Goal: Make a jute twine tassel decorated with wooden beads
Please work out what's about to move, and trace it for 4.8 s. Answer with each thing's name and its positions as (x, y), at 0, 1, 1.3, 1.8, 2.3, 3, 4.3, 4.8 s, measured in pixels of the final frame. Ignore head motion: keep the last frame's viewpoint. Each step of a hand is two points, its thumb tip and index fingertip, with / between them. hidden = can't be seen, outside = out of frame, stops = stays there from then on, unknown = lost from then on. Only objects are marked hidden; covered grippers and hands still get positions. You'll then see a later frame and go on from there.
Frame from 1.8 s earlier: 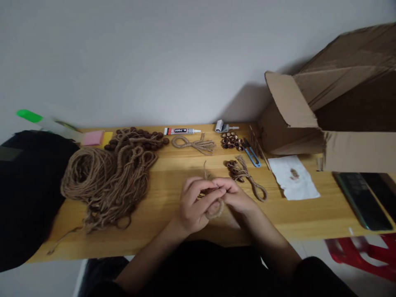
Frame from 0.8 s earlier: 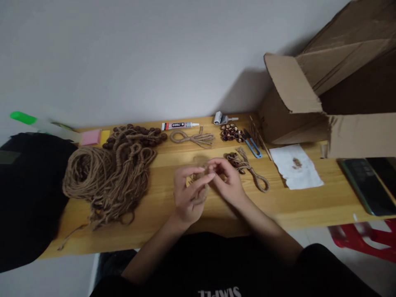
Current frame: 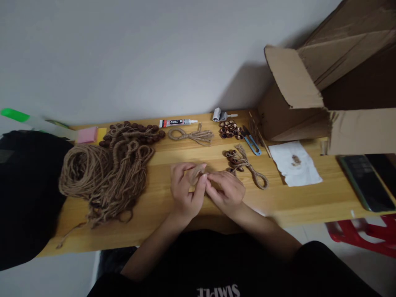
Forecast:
looped jute twine tassel: (199, 174) (209, 170) (211, 176) (211, 180) (211, 181) (208, 181) (205, 188) (210, 206)
left hand: (203, 174)/(205, 169) (203, 173)/(204, 173) (202, 173)/(206, 175) (205, 173)/(205, 177) (204, 175)/(207, 180) (212, 192)/(218, 194) (222, 212)/(214, 210) unknown
right hand: (206, 180)/(202, 179) (212, 173)/(207, 170) (209, 176)/(210, 175) (209, 182)/(209, 179) (212, 190)/(210, 182) (208, 182)/(201, 177) (204, 180)/(198, 177) (204, 173)/(200, 175)

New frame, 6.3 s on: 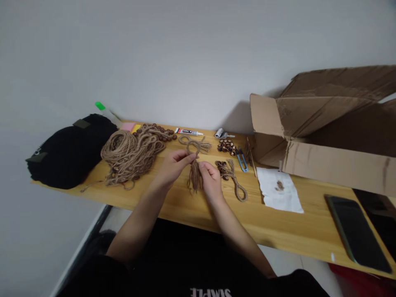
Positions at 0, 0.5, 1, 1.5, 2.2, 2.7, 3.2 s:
looped jute twine tassel: (195, 169) (193, 166) (189, 160) (192, 158) (196, 163) (191, 167) (186, 172)
left hand: (198, 156)/(195, 161) (195, 156)/(191, 163) (189, 153)/(187, 160) (191, 158)/(195, 160) (193, 164)/(196, 165) (196, 171)/(192, 169) (191, 178)/(189, 176)
right hand: (199, 163)/(195, 169) (194, 162)/(190, 162) (191, 157)/(189, 159) (190, 159)/(193, 157) (194, 161)/(195, 166) (190, 167)/(190, 171) (186, 172)/(183, 173)

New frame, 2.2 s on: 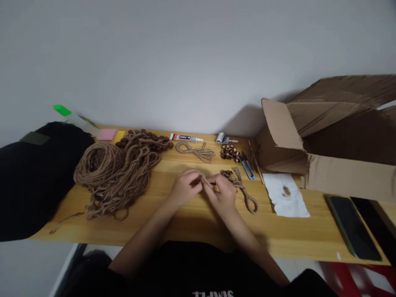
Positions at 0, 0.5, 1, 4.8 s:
looped jute twine tassel: (205, 181) (202, 189) (199, 198) (186, 200)
left hand: (201, 181)/(205, 182) (209, 192)/(202, 190) (207, 207)/(202, 201) unknown
right hand: (205, 181)/(205, 186) (201, 189)/(202, 195) (201, 201)/(196, 200) (189, 192)/(179, 186)

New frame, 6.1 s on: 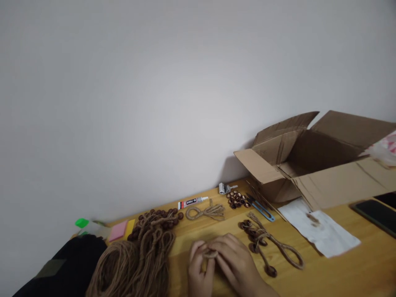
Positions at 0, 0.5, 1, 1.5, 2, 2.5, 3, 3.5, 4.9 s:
looped jute twine tassel: (210, 256) (210, 252) (214, 256) (218, 262) (216, 261) (217, 265) (216, 263) (217, 258) (213, 262)
right hand: (217, 252)/(208, 250) (214, 252)/(204, 247) (219, 250)/(211, 250) (221, 251)/(214, 252) (217, 249)/(209, 250) (219, 251)/(217, 259) (219, 252)/(216, 256) (220, 252)/(213, 253) (219, 256)/(210, 252)

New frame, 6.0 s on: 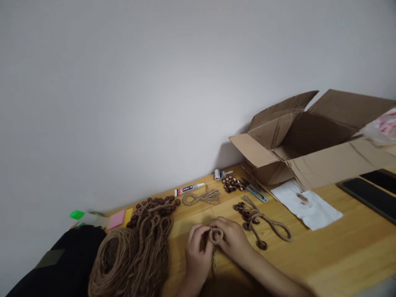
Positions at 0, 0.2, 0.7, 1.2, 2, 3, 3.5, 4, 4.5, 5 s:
looped jute twine tassel: (214, 241) (211, 238) (212, 244) (210, 243) (209, 238) (216, 231) (217, 235) (215, 231) (221, 235) (227, 237)
left hand: (208, 235)/(211, 232) (206, 235)/(210, 232) (207, 236)/(210, 235) (207, 237)/(211, 236) (202, 230)/(201, 229) (201, 231)/(197, 230) (193, 225)/(189, 226) (216, 227)/(215, 228) (215, 231)/(218, 228) (220, 243)/(225, 239)
right hand: (214, 234)/(208, 233) (214, 233)/(209, 235) (215, 234)/(211, 235) (213, 236)/(211, 238) (213, 250)/(217, 249) (222, 236)/(223, 250) (220, 241)/(234, 254) (215, 231)/(218, 247) (227, 235)/(238, 253) (241, 232)/(241, 248)

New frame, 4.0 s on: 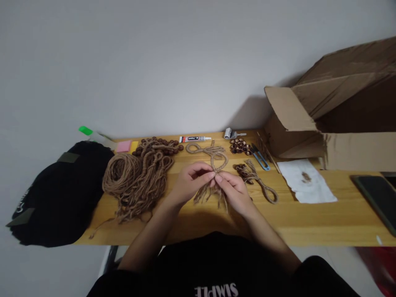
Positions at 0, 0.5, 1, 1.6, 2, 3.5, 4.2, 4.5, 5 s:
looped jute twine tassel: (215, 177) (222, 180) (231, 183) (232, 180) (233, 178) (213, 183) (217, 182) (219, 181) (231, 174)
left hand: (217, 173)/(214, 174) (217, 176)/(220, 174) (222, 185)/(229, 183) (223, 180)/(231, 179) (224, 176)/(232, 175) (211, 181)/(213, 182) (209, 182)/(216, 181) (205, 184)/(212, 183) unknown
right hand: (215, 176)/(212, 189) (229, 181)/(234, 197) (249, 182)/(241, 194) (245, 178)/(241, 188) (231, 183)/(234, 184) (215, 182)/(215, 180) (220, 177)/(216, 180) (226, 172)/(224, 177) (243, 160)/(242, 161)

